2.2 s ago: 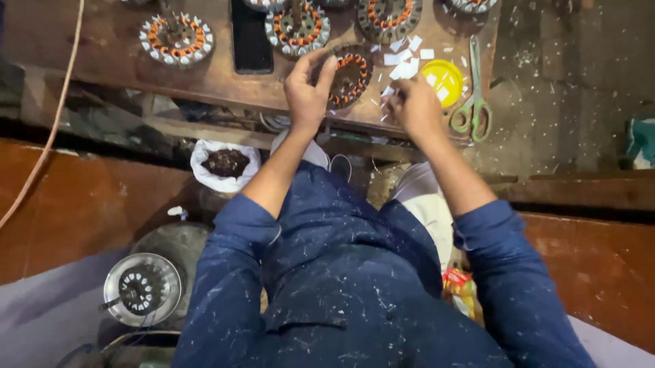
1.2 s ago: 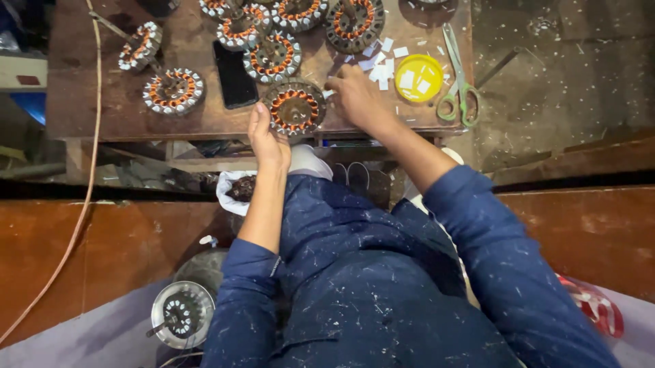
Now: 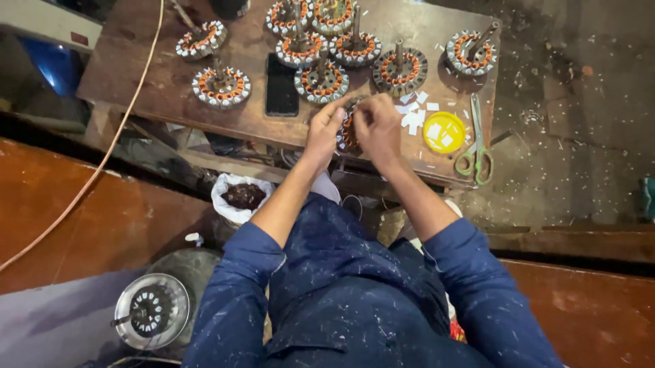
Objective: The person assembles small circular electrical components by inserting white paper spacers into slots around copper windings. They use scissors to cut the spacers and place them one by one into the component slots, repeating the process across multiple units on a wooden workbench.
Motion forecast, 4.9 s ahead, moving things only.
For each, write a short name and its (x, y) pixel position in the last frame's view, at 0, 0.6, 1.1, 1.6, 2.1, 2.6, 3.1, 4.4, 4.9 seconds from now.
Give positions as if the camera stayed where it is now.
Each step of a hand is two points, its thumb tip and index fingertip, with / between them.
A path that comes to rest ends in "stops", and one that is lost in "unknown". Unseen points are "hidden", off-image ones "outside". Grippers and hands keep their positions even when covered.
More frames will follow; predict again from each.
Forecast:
dark stator with copper windings and shaft: (349, 128) (350, 129) (353, 119) (373, 133) (376, 121) stops
white paper spacer: hidden hidden hidden hidden (389, 144) (366, 122) (374, 125) (386, 174) (381, 153)
left hand: (341, 108)/(350, 96) (341, 108)/(350, 97) (342, 107)/(337, 100) (343, 122)/(338, 112) (330, 124)/(323, 119) (368, 123)/(366, 115) (374, 127)/(377, 116) (383, 170)/(388, 164) (369, 156)/(376, 151)
right hand: (359, 109)/(361, 108) (356, 111)/(357, 106) (397, 128)/(396, 119) (400, 140)/(400, 123) (390, 147)/(392, 140) (412, 142)/(410, 120) (477, 139)/(487, 118) (423, 173)/(427, 152) (387, 159)/(387, 154)

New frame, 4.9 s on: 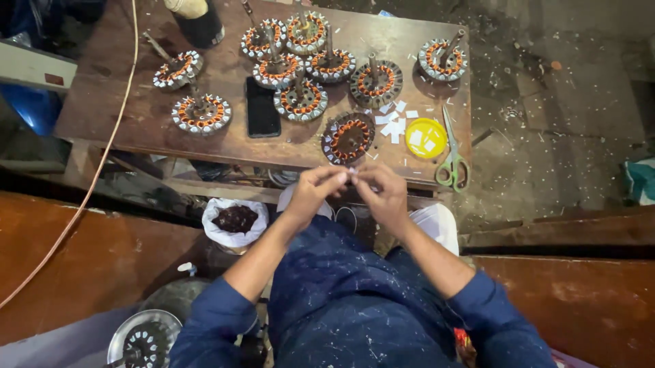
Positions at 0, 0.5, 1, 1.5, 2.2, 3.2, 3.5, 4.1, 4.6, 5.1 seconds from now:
dark stator with copper windings and shaft: (348, 138) (335, 145) (318, 160) (328, 149) (336, 171) (348, 169) (350, 157) (335, 133) (318, 120) (318, 120)
white paper spacer: (352, 174) (338, 123) hidden hidden hidden hidden hidden hidden hidden hidden
left hand: (342, 177)/(348, 172) (331, 126)/(338, 118) (310, 140)/(318, 133) (320, 133)/(314, 126) (345, 185)/(344, 164) (348, 179)/(349, 163) (348, 164)/(347, 152) (319, 116)/(316, 107) (344, 150)/(343, 142) (367, 154)/(368, 147)
right hand: (358, 180)/(357, 175) (341, 126)/(345, 125) (322, 146)/(322, 137) (387, 146)/(389, 138) (355, 178)/(357, 155) (359, 174)/(362, 152) (354, 166)/(360, 145) (383, 141)/(382, 126) (386, 122)/(385, 113) (380, 143)/(381, 139)

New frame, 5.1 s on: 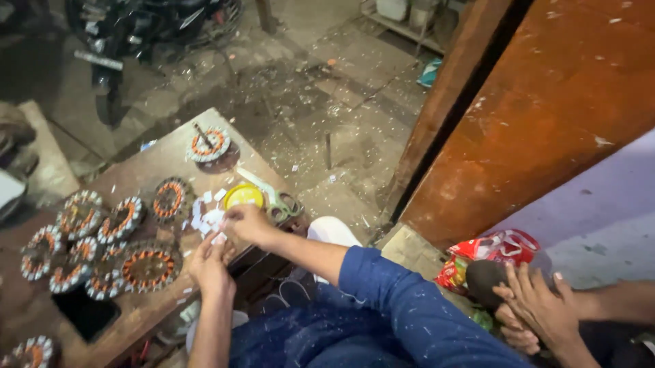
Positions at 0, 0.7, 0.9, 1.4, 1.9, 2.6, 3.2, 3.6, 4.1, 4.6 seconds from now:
green-handled scissors: (270, 194) (270, 194) (270, 194) (276, 190) (242, 256) (264, 248) (242, 267) (253, 259) (241, 267) (252, 196)
white paper spacer: (219, 238) (220, 239) (228, 235) (216, 244) (206, 250) hidden hidden hidden hidden hidden
white paper spacer: hidden (222, 236) (225, 235) (206, 244) (190, 238) (181, 232) stops
white paper spacer: hidden hidden hidden hidden hidden (204, 245) (220, 251) (207, 256) (225, 253) (227, 261)
left hand: (222, 236)/(219, 230) (220, 241)/(216, 232) (231, 237)/(230, 226) (223, 241)/(221, 233) (214, 245)/(213, 237) (207, 246)/(204, 239) (221, 253)/(218, 247) (207, 258)/(204, 250) (220, 257)/(219, 250) (226, 264)/(228, 256)
right hand: (223, 221)/(222, 216) (237, 222)/(231, 221) (236, 225)/(234, 221) (286, 202)/(281, 189) (259, 292)/(236, 241) (270, 277)/(262, 235) (254, 299)/(237, 253) (261, 290)/(251, 247) (255, 302)/(239, 254) (262, 213)/(254, 193)

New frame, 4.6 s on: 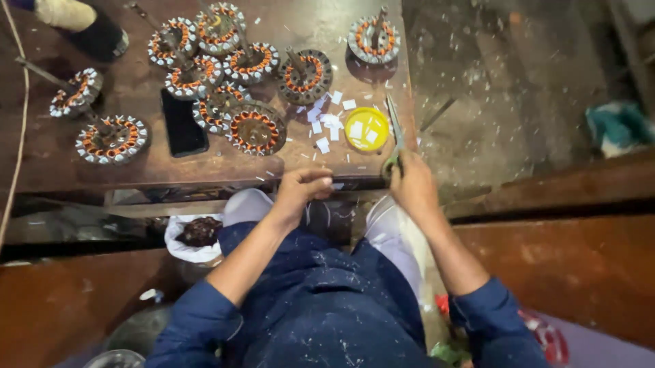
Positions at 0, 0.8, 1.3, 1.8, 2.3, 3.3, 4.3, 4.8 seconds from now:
dark stator with copper windings and shaft: (256, 130) (256, 130) (256, 130) (280, 128) (295, 140) (292, 142) stops
white paper spacer: (327, 181) (315, 182) (336, 172) (351, 175) (297, 135) hidden hidden hidden
left hand: (326, 183)/(330, 175) (314, 181)/(316, 173) (310, 177)/(309, 168) (261, 103)/(265, 96) (274, 126)/(284, 119) (272, 129)/(268, 124) (262, 133)/(257, 125) (289, 138)/(285, 124)
right hand: (391, 166)/(400, 142) (325, 196)/(318, 184) (336, 180)/(339, 175) (351, 186)/(353, 181) (300, 141)/(303, 138) (308, 122)/(308, 109) (330, 148)/(333, 131) (316, 138)/(313, 128)

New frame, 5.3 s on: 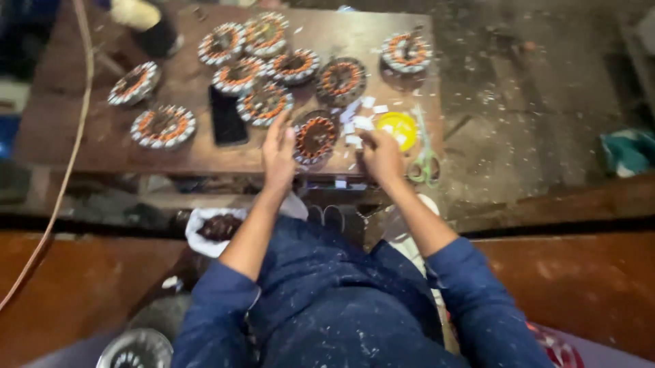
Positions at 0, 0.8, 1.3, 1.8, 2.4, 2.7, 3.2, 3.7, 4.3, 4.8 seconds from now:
dark stator with copper windings and shaft: (314, 138) (310, 138) (305, 148) (305, 148) (305, 147) (305, 144) (329, 154) (327, 175) stops
white paper spacer: hidden (347, 125) (308, 123) hidden hidden hidden hidden hidden hidden hidden
left hand: (290, 129)/(287, 114) (291, 124)/(298, 112) (298, 135)/(306, 124) (300, 131)/(304, 111) (285, 130)/(279, 123) (284, 130)/(278, 126) (305, 160)/(306, 147) (325, 185)/(326, 174) (333, 188)/(329, 164) (333, 185)/(324, 158)
right hand: (365, 144)/(360, 134) (352, 127)/(353, 116) (309, 134)/(311, 128) (300, 130)/(304, 115) (318, 126)/(324, 118) (352, 148)/(352, 140) (323, 163)/(327, 135) (336, 180)/(338, 160) (346, 183)/(342, 162) (346, 182)/(343, 159)

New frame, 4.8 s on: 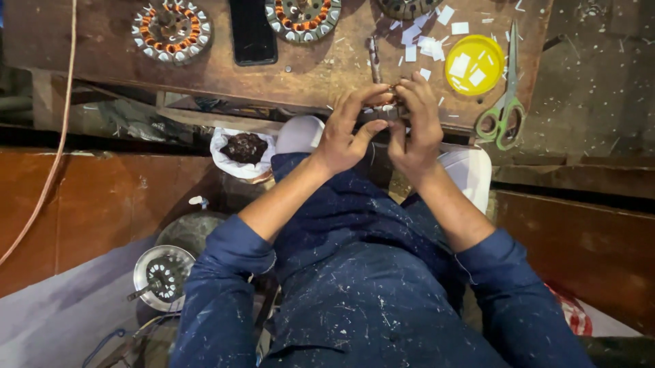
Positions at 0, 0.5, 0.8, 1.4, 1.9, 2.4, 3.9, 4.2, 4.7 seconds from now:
dark stator with copper windings and shaft: (383, 110) (372, 86) (360, 60) (357, 55) (351, 45) stops
green-handled scissors: (509, 99) (509, 99) (509, 99) (509, 99) (509, 99) (499, 99) (453, 148) (436, 162) (423, 149)
white paper spacer: hidden hidden hidden hidden (419, 83) (391, 86) hidden hidden hidden
white paper spacer: hidden hidden hidden hidden hidden hidden (414, 76) (419, 86) (418, 106)
left hand: (384, 122)/(379, 84) (365, 89)/(368, 71) (336, 36)/(337, 27) (337, 23)/(340, 12) (418, 84)/(423, 71) (390, 89)/(393, 75) (393, 92)/(417, 68) (419, 88)/(423, 60) (412, 106)/(415, 94)
right hand: (399, 117)/(403, 88) (430, 83)/(443, 60) (427, 76)/(427, 61) (410, 57)/(410, 37) (443, 89)/(440, 85) (491, 115)/(510, 78) (420, 166)/(454, 126) (403, 185)/(436, 145) (387, 180)/(425, 125)

